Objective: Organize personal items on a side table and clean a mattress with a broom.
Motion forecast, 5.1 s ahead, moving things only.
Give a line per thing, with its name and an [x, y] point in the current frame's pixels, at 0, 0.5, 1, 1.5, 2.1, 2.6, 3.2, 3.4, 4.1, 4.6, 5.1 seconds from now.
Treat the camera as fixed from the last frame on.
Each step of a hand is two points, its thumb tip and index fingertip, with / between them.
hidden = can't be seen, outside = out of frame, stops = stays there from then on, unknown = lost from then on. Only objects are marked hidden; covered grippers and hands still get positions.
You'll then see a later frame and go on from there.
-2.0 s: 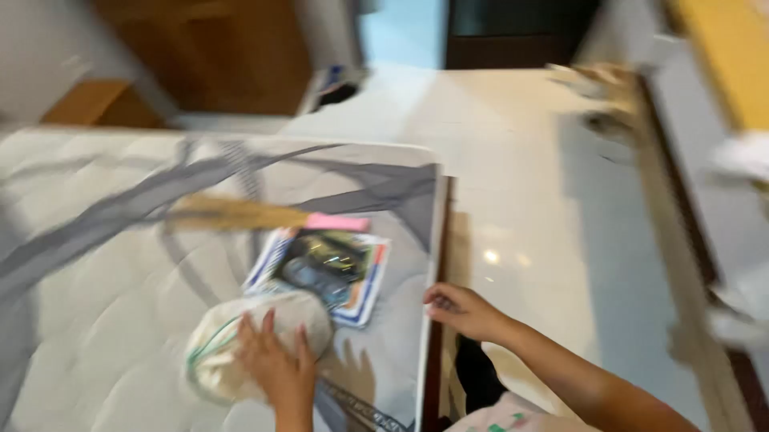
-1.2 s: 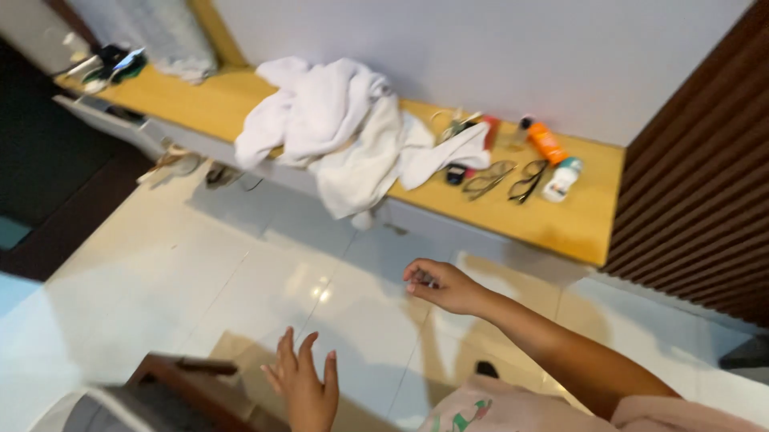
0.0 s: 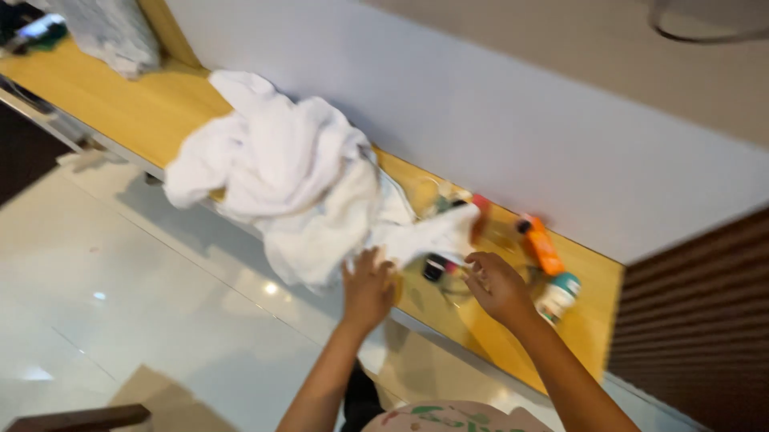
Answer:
pile of white towels: [288, 174] [313, 173] [296, 168] [261, 154] [229, 150] [215, 143] stops
white sock: [430, 236] [484, 239] [443, 176] [364, 157] [295, 114] [285, 152] hidden hidden hidden hidden hidden
coiled white cable: [440, 196] [440, 196] [440, 196] [440, 196] [440, 196] [440, 196] [440, 196] [440, 197] [384, 199] [340, 180] [345, 166]
black remote control: [436, 264] [436, 264] [436, 264] [436, 264] [436, 264] [436, 264] [436, 264] [436, 264] [428, 244] [369, 216] [362, 199]
left hand: [394, 284]/[391, 265] [384, 247]/[381, 221] [353, 225]/[353, 207] [312, 211]/[315, 191] [285, 210]/[287, 192] [289, 160]/[295, 138] [407, 215]/[417, 191] [434, 216]/[435, 189] [384, 221]/[394, 207] [341, 200]/[345, 184] [355, 200]/[355, 170]
right hand: [466, 275]/[470, 260] [442, 262]/[434, 237] [456, 163]/[462, 149] [365, 140]/[365, 131] [261, 144]/[255, 120] [346, 174]/[356, 155] [518, 247]/[534, 240] [507, 258]/[517, 249] [420, 264]/[424, 240] [358, 238]/[366, 214] [423, 237]/[441, 215]

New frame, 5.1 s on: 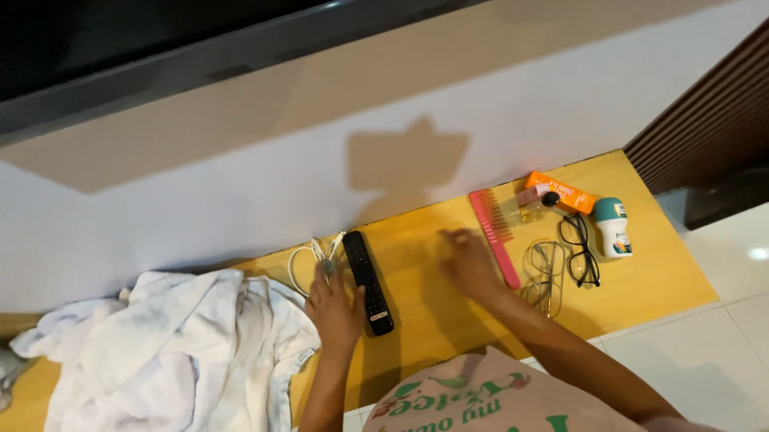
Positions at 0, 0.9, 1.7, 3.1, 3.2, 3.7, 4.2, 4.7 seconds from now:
black remote control: [368, 283] [362, 261] stops
pink comb: [494, 235] [378, 261] [393, 228] stops
small clear bottle with black cap: [541, 205] [541, 205] [541, 205] [411, 219] [409, 217] [396, 216] [393, 219] [418, 209]
small pink cosmetic tube: [533, 194] [533, 194] [533, 194] [410, 204] [407, 202] [393, 204] [391, 205] [416, 195]
orange box: [562, 193] [562, 193] [562, 193] [562, 193] [562, 193] [562, 193] [562, 193] [538, 189]
left hand: [361, 289]/[337, 264] [384, 302]/[371, 273] [515, 211]/[506, 180] [419, 225]/[395, 198] [416, 221]/[396, 197] [404, 226]/[389, 209] [397, 231]/[390, 213] [404, 239]/[374, 213]
right hand: [443, 264]/[441, 232] [386, 272]/[381, 253] [561, 186]/[576, 162] [419, 228]/[413, 210] [416, 228]/[408, 209] [406, 228]/[398, 216] [407, 234]/[405, 215] [541, 210]/[551, 191]

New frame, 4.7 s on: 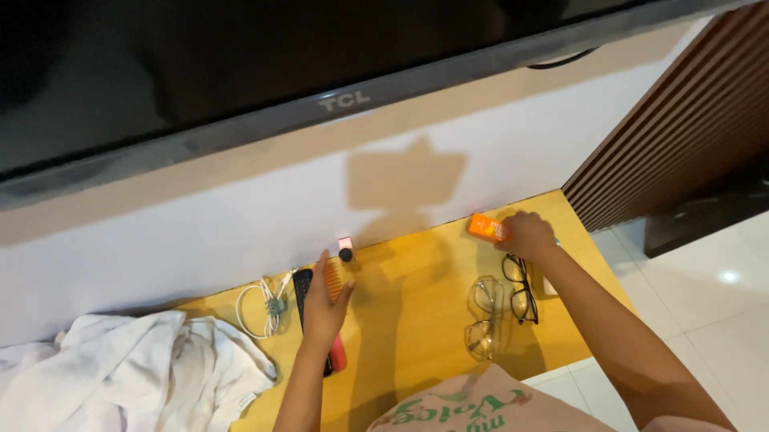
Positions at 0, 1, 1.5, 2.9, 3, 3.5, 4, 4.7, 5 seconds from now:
orange box: [490, 229] [384, 241] [368, 233] [413, 221] stops
white roll-on deodorant with teal cap: [549, 276] [549, 276] [549, 276] [448, 260] [433, 260] [411, 249] [430, 242] stops
clear-framed eyeglasses: [484, 317] [484, 317] [484, 317] [484, 317] [484, 317] [484, 317] [484, 317] [500, 290] [503, 303]
black-framed eyeglasses: [520, 288] [520, 288] [520, 288] [520, 288] [520, 288] [520, 288] [520, 288] [528, 262] [526, 266]
left hand: [354, 282]/[323, 253] [370, 283]/[343, 255] [369, 280]/[346, 248] [394, 319]/[361, 290] [390, 325]/[357, 295] [372, 324]/[344, 293] [393, 311]/[373, 278] [518, 295]/[489, 256] [514, 304]/[476, 265]
right hand: [498, 247]/[508, 228] [372, 260]/[391, 231] [377, 253]/[388, 234] [425, 276]/[429, 258] [413, 275]/[416, 258] [401, 259]/[417, 238] [405, 268]/[418, 228] [529, 275]/[542, 274] [529, 274]/[536, 266]

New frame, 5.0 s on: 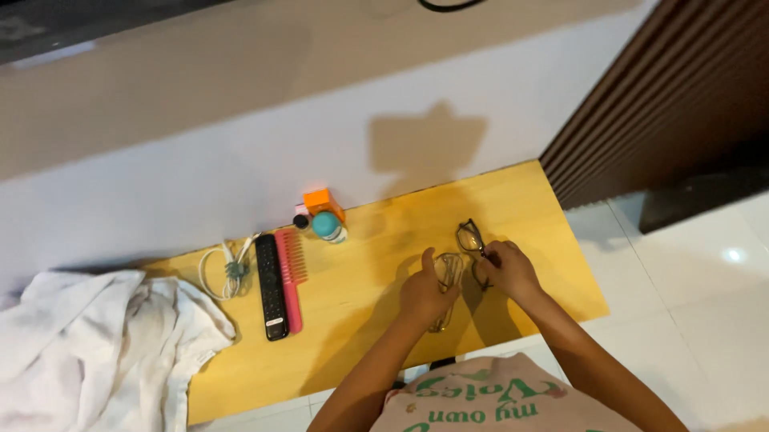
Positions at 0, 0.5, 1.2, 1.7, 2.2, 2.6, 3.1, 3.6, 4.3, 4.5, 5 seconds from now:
clear-framed eyeglasses: [446, 288] [406, 295] [375, 281] [381, 287] [478, 353] stops
black-framed eyeglasses: [477, 252] [433, 247] [373, 261] [373, 263] [415, 274] stops
left hand: [459, 290]/[427, 248] [414, 288]/[373, 271] [371, 274]/[332, 292] [374, 279]/[339, 303] [404, 353]/[369, 351] outside outside outside outside outside outside
right hand: [481, 260]/[490, 252] [440, 251]/[441, 241] [384, 257]/[381, 250] [383, 255]/[382, 249] [428, 274]/[429, 269] [386, 431]/[381, 423] outside outside outside outside outside

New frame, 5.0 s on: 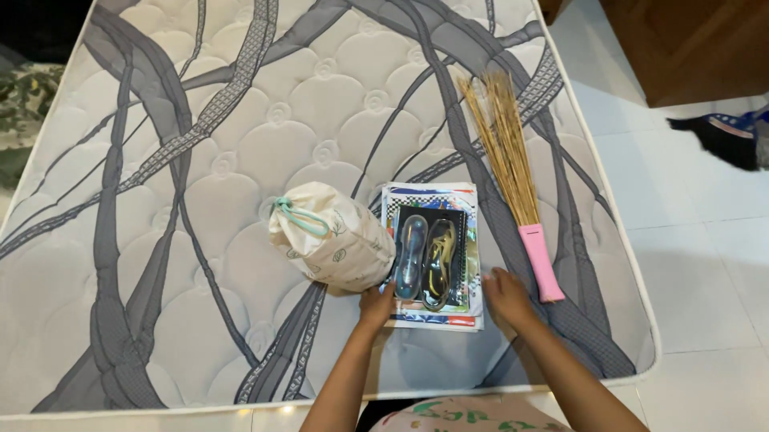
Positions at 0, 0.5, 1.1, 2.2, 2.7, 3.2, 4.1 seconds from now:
stack of books with goggle cases on top: [431, 256] [456, 261] [474, 262] outside outside outside outside
left hand: [394, 285]/[380, 281] [412, 269]/[406, 267] [421, 267]/[439, 272] outside outside outside outside
right hand: [486, 277]/[492, 269] [496, 261]/[496, 260] [516, 257]/[511, 256] outside/[384, 409] outside outside outside

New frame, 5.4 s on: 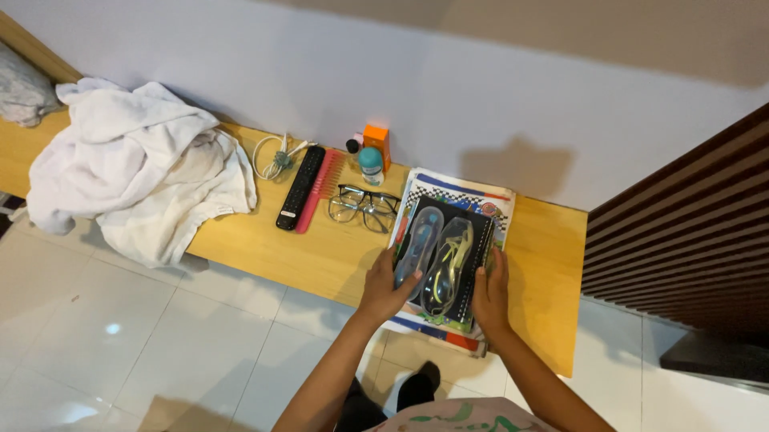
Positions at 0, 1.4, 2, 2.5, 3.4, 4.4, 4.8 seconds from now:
stack of books with goggle cases on top: [445, 259] [498, 228] stops
white drawstring bag with green cord: outside outside outside outside [528, 319] [615, 173] [615, 173]
left hand: [418, 273]/[395, 244] outside/[277, 419] outside outside [457, 413]/[422, 382] [467, 283]/[439, 259] [453, 237]/[417, 212]
right hand: [481, 269]/[495, 249] [338, 401]/[319, 358] outside outside [570, 284]/[569, 265] [628, 200]/[685, 171] [562, 253]/[601, 229]

